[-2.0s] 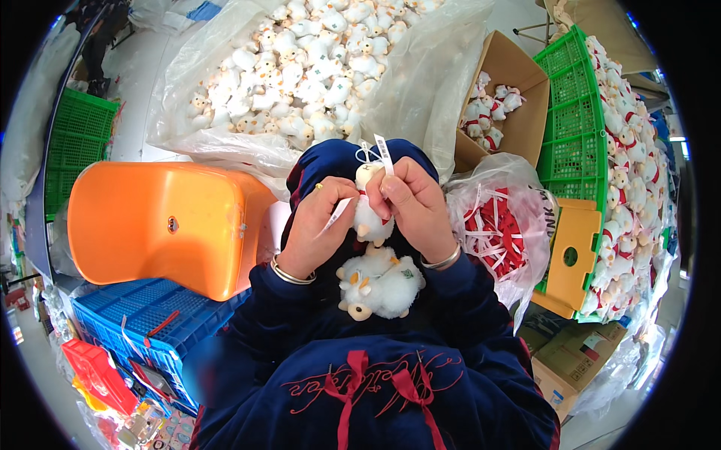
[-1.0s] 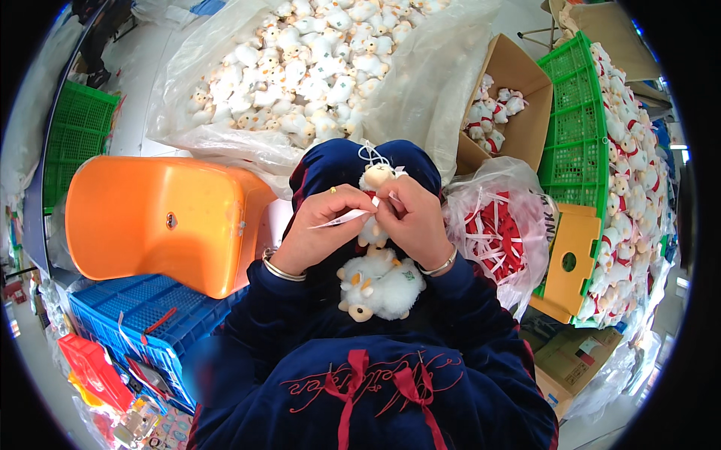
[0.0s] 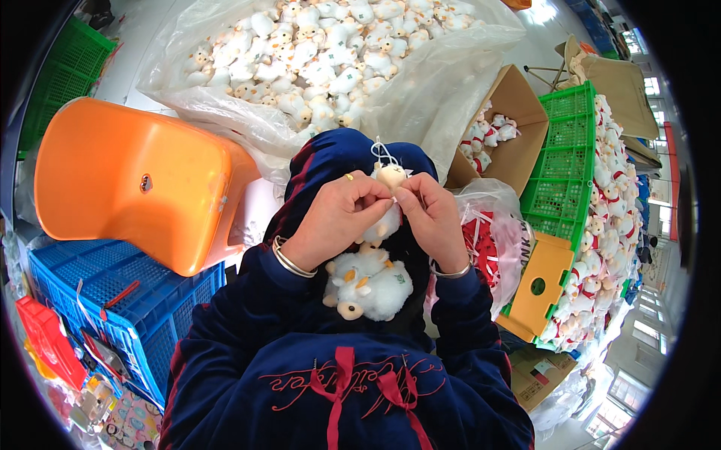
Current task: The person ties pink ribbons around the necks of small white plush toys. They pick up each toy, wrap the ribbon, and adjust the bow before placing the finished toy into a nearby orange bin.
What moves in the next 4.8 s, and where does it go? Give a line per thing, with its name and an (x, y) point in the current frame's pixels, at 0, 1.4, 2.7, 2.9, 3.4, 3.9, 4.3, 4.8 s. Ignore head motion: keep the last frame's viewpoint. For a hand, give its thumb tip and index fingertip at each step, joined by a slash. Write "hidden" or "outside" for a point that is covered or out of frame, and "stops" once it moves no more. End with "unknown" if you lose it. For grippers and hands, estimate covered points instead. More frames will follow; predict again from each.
right hand: (399, 191)/(400, 199) (432, 214)/(423, 230) (458, 224)/(450, 226) (445, 203)/(435, 204) (405, 222)/(398, 229) (402, 199)/(396, 201) (390, 225)/(391, 218) (395, 228)/(394, 220)

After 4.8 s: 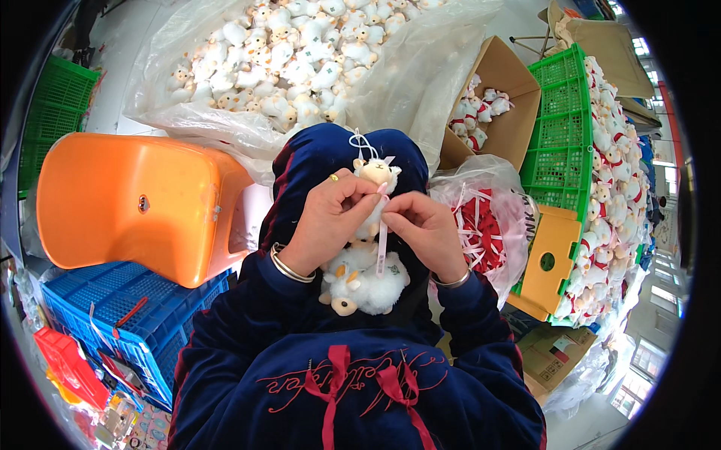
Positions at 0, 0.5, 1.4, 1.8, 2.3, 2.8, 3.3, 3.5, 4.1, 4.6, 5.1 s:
left hand: (378, 199)/(377, 198) (379, 197)/(377, 196) (379, 206)/(380, 201) (379, 211)/(382, 205) (377, 199)/(375, 197) (373, 195)/(372, 193) (373, 199)/(369, 198) (375, 203)/(370, 201) (368, 199)/(370, 195) (368, 201)/(367, 198) (360, 196)/(355, 199)
right hand: (384, 217)/(383, 209) (385, 211)/(386, 193) (393, 196)/(393, 188) (388, 190)/(392, 187) (385, 194)/(386, 192) (386, 204)/(387, 196) (385, 200)/(387, 195) (383, 203)/(388, 198) (381, 203)/(386, 196) (383, 207)/(389, 196) (383, 213)/(387, 202)

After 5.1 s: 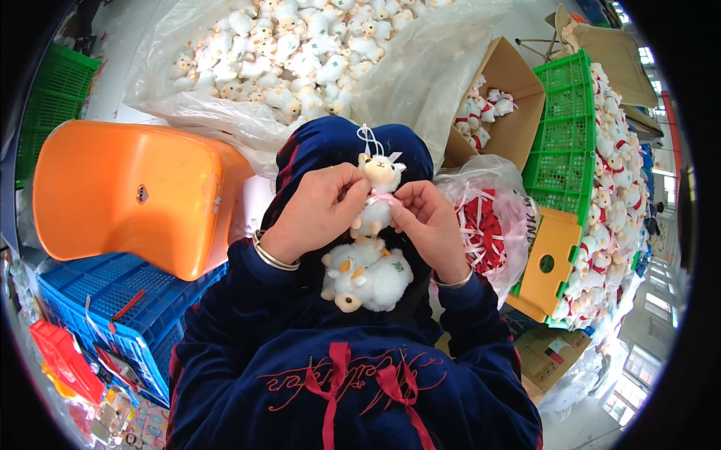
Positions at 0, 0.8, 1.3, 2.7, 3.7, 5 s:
right hand: (389, 209)/(393, 198) (417, 195)/(421, 191) (400, 206)/(403, 204) (390, 193)/(393, 198) (394, 197)/(391, 199) (390, 196)/(385, 197)

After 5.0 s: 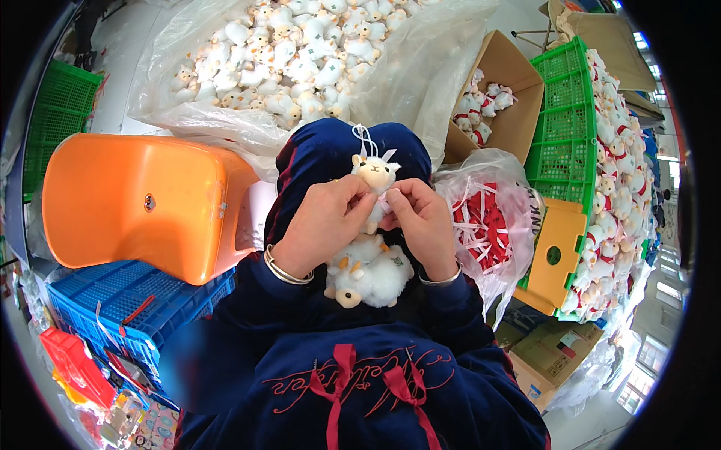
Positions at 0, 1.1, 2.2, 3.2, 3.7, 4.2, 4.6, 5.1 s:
white plush sheep toy: (374, 196) (369, 197) (367, 198) (365, 197) (522, 126) hidden hidden hidden
pink ribbon with red cape: (381, 199) (371, 202) (371, 203) (367, 200) (519, 121) hidden hidden hidden
left hand: (373, 196)/(364, 199) (360, 196)/(357, 206) (360, 197)/(356, 207) (339, 195)/(342, 200) (351, 200)/(363, 184) (340, 183)/(347, 178) (342, 181)/(351, 176) (331, 178)/(341, 176)
right hand: (389, 193)/(384, 195) (385, 194)/(385, 203) (385, 195)/(381, 205) (389, 209)/(390, 197) (512, 161)/(532, 145) (458, 206)/(456, 201) (357, 204)/(365, 206) (376, 174)/(379, 179)

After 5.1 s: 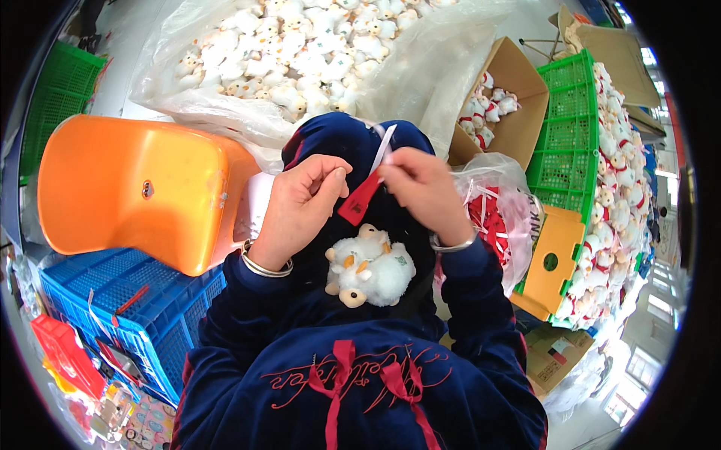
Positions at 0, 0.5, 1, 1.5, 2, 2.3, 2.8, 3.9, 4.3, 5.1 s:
white plush sheep toy: (372, 274) (372, 274) (372, 274) (372, 274) (420, 262) (418, 240) (387, 218) (371, 188) (370, 187) (381, 187)
pink ribbon with red cape: (360, 197) (410, 195) (391, 163) (402, 181) (411, 183) (381, 220) (359, 221) (347, 182) (391, 179) (376, 185)
left hand: (340, 173)/(350, 171) (400, 220)/(395, 163) (322, 162)/(336, 148) (373, 189)/(386, 177) (381, 199)/(392, 189) (386, 229)/(399, 218) (385, 234)/(391, 214) (363, 191)/(345, 188) (360, 188)/(352, 185) (383, 184)/(383, 177)
right hand: (385, 172)/(387, 176) (443, 171)/(435, 171) (437, 170)/(429, 172) (427, 195)/(427, 190) (415, 295)/(399, 237) (427, 271)/(420, 194) (411, 231)/(424, 184) (394, 173)/(393, 172) (383, 186)/(385, 180) (391, 191)/(391, 185)

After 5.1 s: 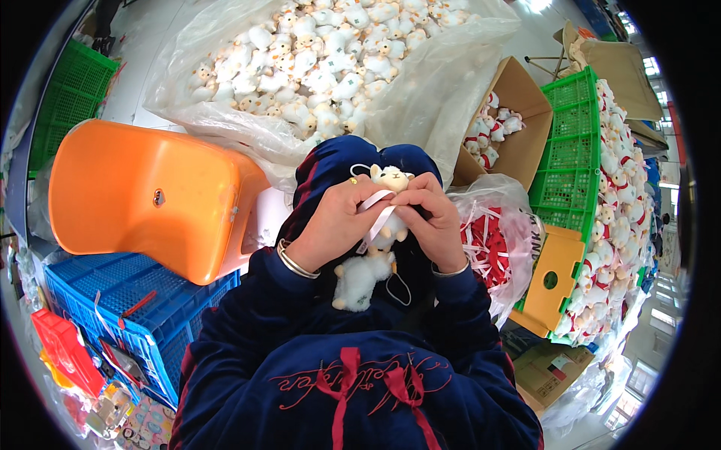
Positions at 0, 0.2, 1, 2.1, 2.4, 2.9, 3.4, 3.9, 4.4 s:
pink ribbon with red cape: (382, 207) (383, 206) (399, 212) (401, 206) (400, 208) (394, 214) stops
left hand: (388, 205)/(388, 198) (391, 203)/(393, 194) (393, 218)/(400, 206) (386, 212)/(389, 203) (379, 215)/(387, 205) (378, 212)/(384, 203) stops
right hand: (396, 212)/(396, 206) (395, 215)/(395, 208) (404, 195)/(400, 176) (407, 190)/(408, 189) (409, 195)/(410, 191) (395, 188)/(398, 181) stops

